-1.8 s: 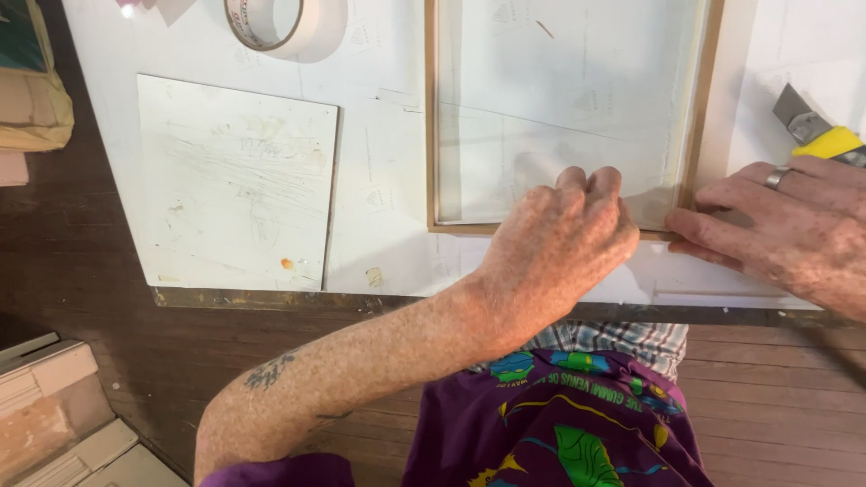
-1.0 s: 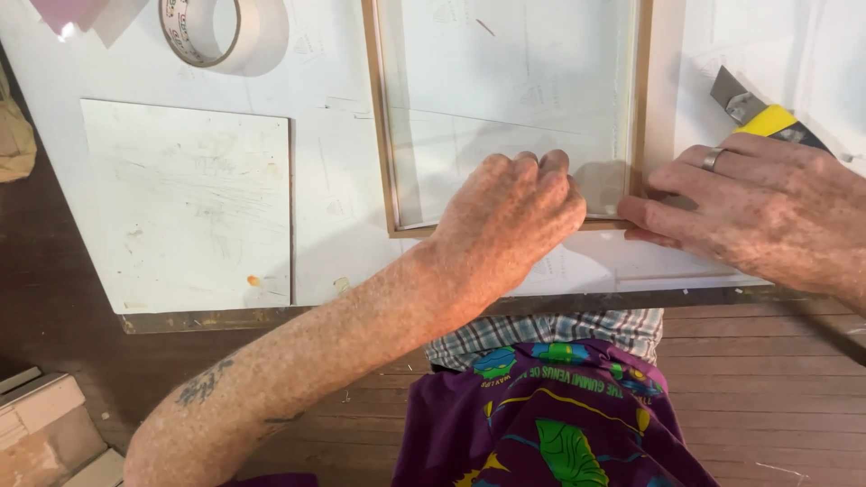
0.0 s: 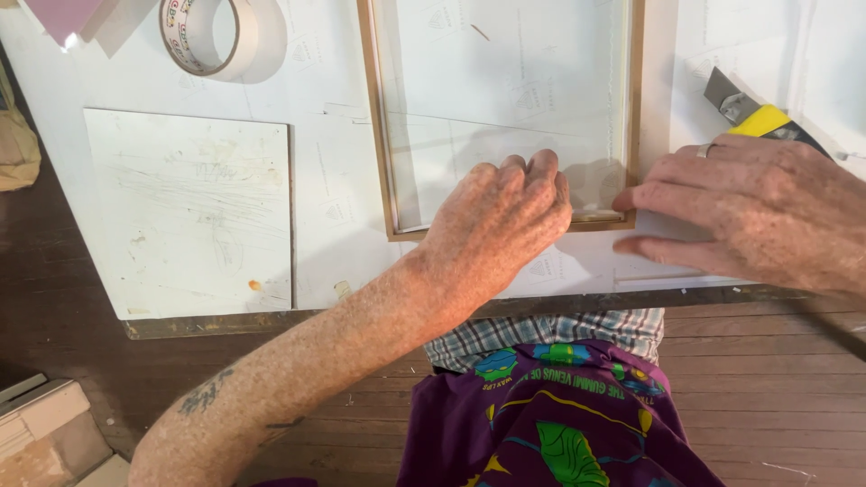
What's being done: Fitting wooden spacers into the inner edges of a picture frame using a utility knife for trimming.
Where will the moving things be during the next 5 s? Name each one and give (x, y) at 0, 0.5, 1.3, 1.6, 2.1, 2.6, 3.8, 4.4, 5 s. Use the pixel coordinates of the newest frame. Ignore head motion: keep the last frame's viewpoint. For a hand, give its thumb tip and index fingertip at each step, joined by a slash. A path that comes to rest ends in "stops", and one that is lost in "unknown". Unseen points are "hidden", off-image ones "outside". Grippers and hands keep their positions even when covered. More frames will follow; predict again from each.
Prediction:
thin white spacer strip: (511, 219) (513, 218) (538, 216) (583, 211) (504, 317) (510, 372) (573, 441) (577, 446) (571, 428)
left hand: (491, 207)/(518, 226) (484, 219)/(489, 193) (380, 216)/(377, 230) (411, 247)/(405, 178) (441, 345)/(451, 316) (493, 402)/(500, 376) (569, 432)/(572, 396) (561, 417)/(562, 376) (552, 382)/(560, 336)
right hand: (633, 252)/(632, 196) (624, 203)/(637, 198) (660, 215)/(657, 221) (728, 218)/(719, 215) (617, 348)/(608, 320) (563, 401)/(559, 358) (600, 407)/(627, 349) (549, 352)/(586, 342) (531, 353)/(547, 337)

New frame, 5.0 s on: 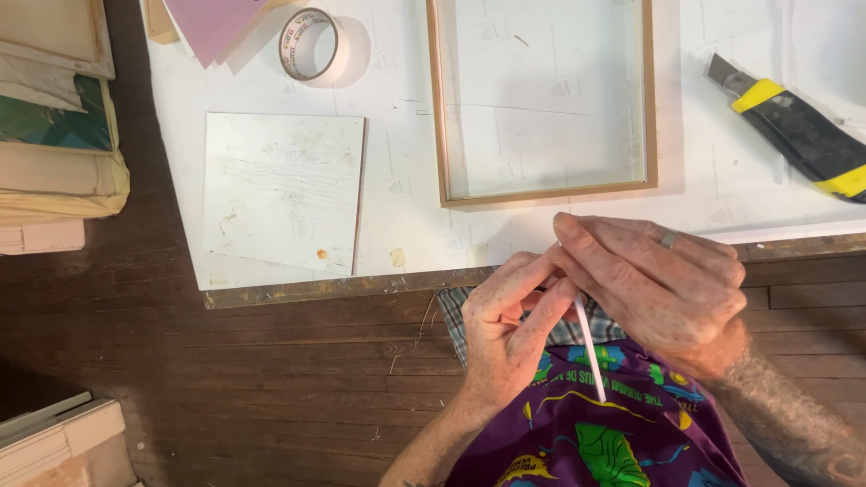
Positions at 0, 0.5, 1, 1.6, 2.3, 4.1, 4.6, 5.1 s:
thin white spacer strip: (583, 319) (578, 319) (573, 320) (576, 324) (568, 322) (517, 240) (522, 237) (505, 239)
yellow and black utility knife: (798, 127) (798, 127) (798, 127) (798, 127) (798, 127) (798, 127) (833, 188) outside
left hand: (568, 291)/(573, 255) (564, 289)/(563, 246) (566, 298)/(566, 254) (570, 303)/(572, 260) (563, 300)/(565, 254) (460, 253)/(445, 239) (466, 257)/(475, 244) (573, 237)/(589, 235)
right hand: (549, 255)/(560, 230) (539, 256)/(551, 233) (546, 260)/(574, 243) (558, 273)/(581, 231) (583, 218)/(582, 224) (555, 245)/(547, 227) unknown

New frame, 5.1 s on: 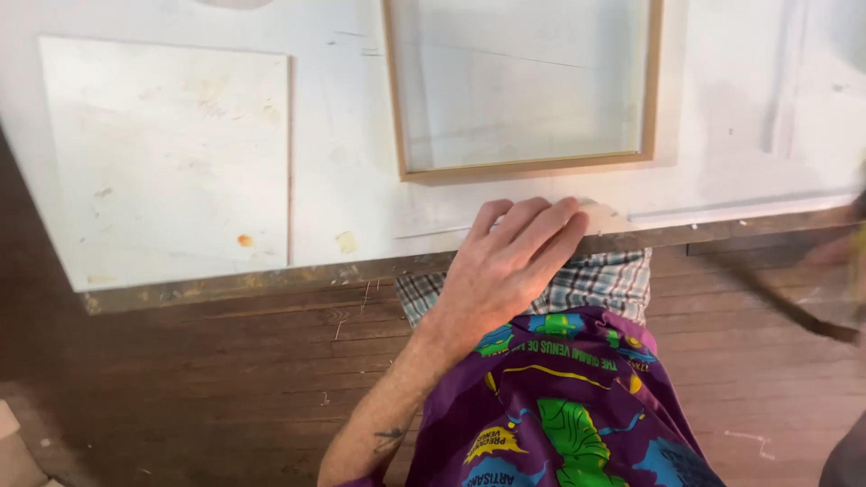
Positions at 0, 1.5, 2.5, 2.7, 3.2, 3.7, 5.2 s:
thin white spacer strip: (476, 226) (473, 245) (468, 246) stops
yellow and black utility knife: (855, 257) (620, 278) (608, 272) (607, 275) (608, 275) (614, 273) (600, 280)
right hand: (806, 298)/(783, 315) (605, 308)/(601, 252) (597, 305)/(596, 250) (597, 305)/(597, 250) (603, 314)/(596, 253) (599, 310)/(592, 252) (588, 327)/(596, 256)

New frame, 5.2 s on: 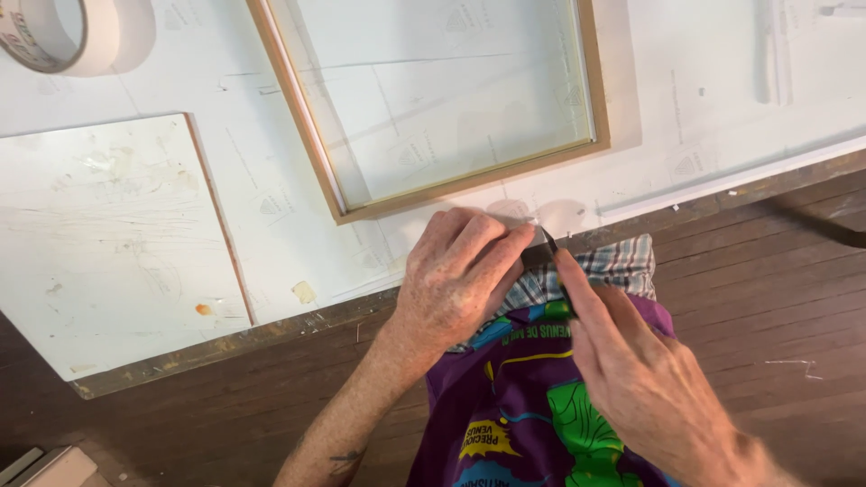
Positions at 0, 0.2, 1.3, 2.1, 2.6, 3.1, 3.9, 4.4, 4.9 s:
thin white spacer strip: (436, 257) (434, 250) (454, 248) (454, 248) (454, 248) (454, 248) (454, 248) (454, 248) (481, 249)
yellow and black utility knife: (574, 295) (639, 340) (373, 336) (275, 278) (332, 291) (416, 309) (528, 288) (503, 252) (492, 245)
small sliver of white tape: hidden hidden hidden hidden hidden (345, 342) (450, 310) (435, 277) (433, 272)
left hand: (517, 234)/(525, 226) (514, 228)/(522, 225) (316, 371)/(302, 372) (194, 324)/(183, 331) (204, 323)/(195, 334) (331, 353)/(311, 358) (432, 314)/(417, 324) (422, 295)/(419, 295) (414, 291)/(423, 279)
right hand: (575, 337)/(569, 262) (634, 368)/(631, 278) (397, 349)/(328, 318) (265, 290)/(224, 227) (313, 304)/(295, 274) (379, 343)/(376, 287) (472, 300)/(498, 260) (454, 261)/(469, 222) (452, 256)/(458, 217)

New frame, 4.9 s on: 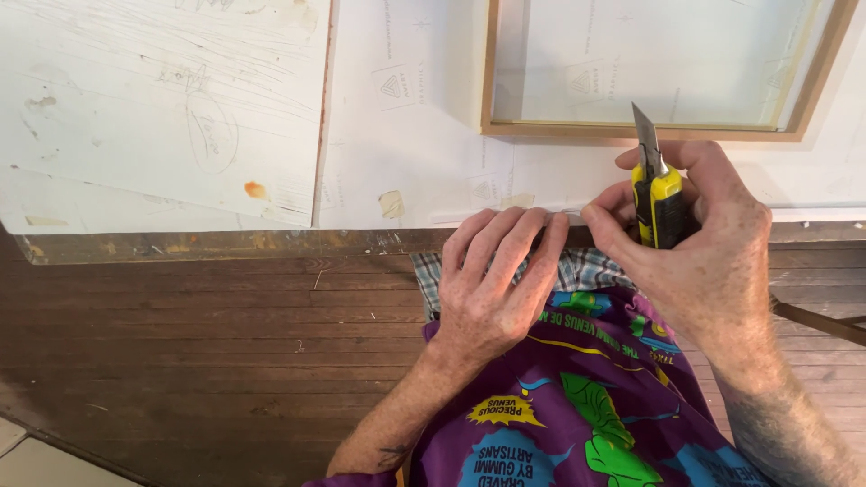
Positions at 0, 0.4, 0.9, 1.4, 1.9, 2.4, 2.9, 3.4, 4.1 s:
yellow and black utility knife: (658, 203) (657, 202) (645, 199) (648, 195) (692, 231) (635, 226) (645, 228) (678, 227) (679, 230)
left hand: (551, 231)/(562, 221) (561, 226)/(566, 216) (558, 229)/(565, 211) (556, 228)/(565, 210) (538, 218)/(548, 216) (528, 225)/(537, 215) (524, 222)/(535, 216) (527, 222)/(537, 215) (534, 217)/(544, 210)
right hand: (595, 205)/(625, 163) (594, 204)/(621, 157) (602, 198)/(615, 152) (593, 203)/(610, 156) (694, 255)/(653, 192) (685, 210)/(568, 201) (674, 224)/(577, 203) (656, 244)/(601, 197) (669, 249)/(605, 202)

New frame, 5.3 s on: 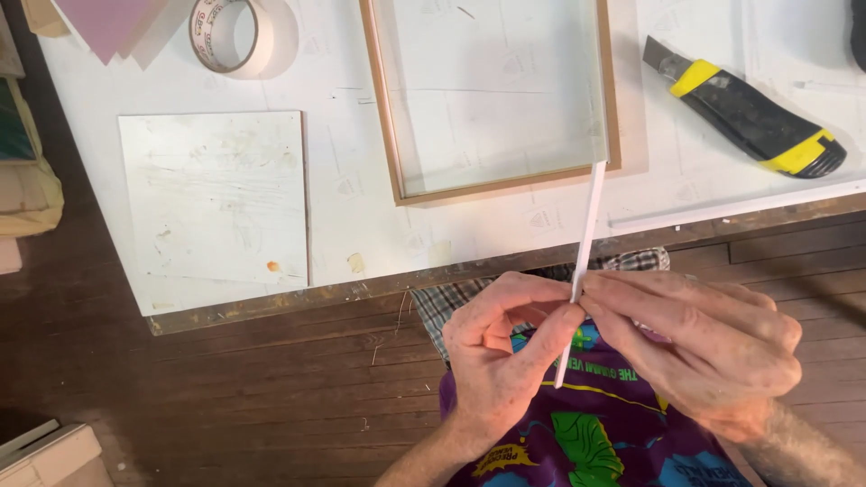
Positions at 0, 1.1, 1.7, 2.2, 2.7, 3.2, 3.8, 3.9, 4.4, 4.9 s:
thin white spacer strip: (579, 275) (597, 272) (598, 272) (593, 274) (593, 272) (592, 271) (591, 276) (592, 273) (547, 243) (530, 218)
left hand: (578, 313)/(568, 295) (595, 319)/(583, 293) (595, 318)/(584, 293) (594, 317)/(583, 293) (592, 314)/(583, 290) (593, 313)/(582, 290) (596, 316)/(585, 292) (597, 314)/(586, 288) (535, 263)/(537, 248) (520, 232)/(523, 216)
right hand: (581, 291)/(598, 286) (602, 307)/(608, 291) (599, 309)/(612, 290) (598, 307)/(607, 289) (598, 305)/(605, 286) (606, 295)/(604, 287) (597, 289)/(618, 290) (599, 294)/(622, 283) (722, 338)/(718, 322) (753, 289)/(772, 298)

